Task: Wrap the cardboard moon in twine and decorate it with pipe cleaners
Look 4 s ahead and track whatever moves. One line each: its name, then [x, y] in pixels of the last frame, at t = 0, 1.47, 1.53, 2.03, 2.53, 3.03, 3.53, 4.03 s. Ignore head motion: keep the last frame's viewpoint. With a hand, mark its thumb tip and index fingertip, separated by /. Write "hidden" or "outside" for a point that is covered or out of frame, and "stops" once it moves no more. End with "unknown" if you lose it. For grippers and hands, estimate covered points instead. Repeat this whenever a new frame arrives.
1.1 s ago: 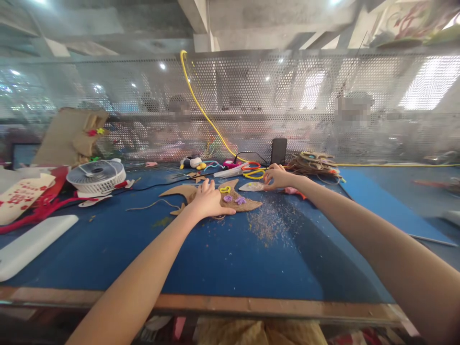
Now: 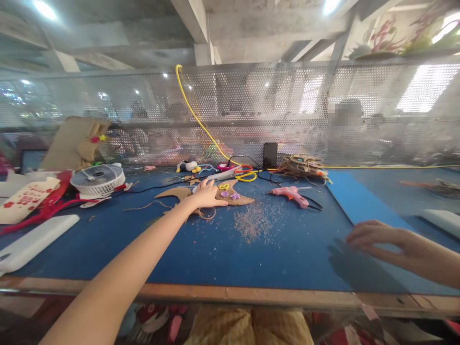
cardboard star: hidden [190, 209] [190, 209] [190, 209] [215, 203] [249, 196] [288, 170] [259, 215]
looped piece of twine: [207, 214] [207, 214] [207, 214] [207, 214] [207, 214] [224, 217] [244, 220] [242, 206]
left hand: [229, 206]/[219, 194] [198, 190]/[199, 189] [194, 189]/[195, 189] [187, 198]/[180, 200] [185, 205]/[180, 208] [219, 206]/[223, 198] [240, 212]/[237, 224] [236, 209]/[235, 218]
right hand: [361, 253]/[351, 251] [240, 207]/[246, 199] [241, 206]/[246, 198] [233, 187]/[228, 183] unknown

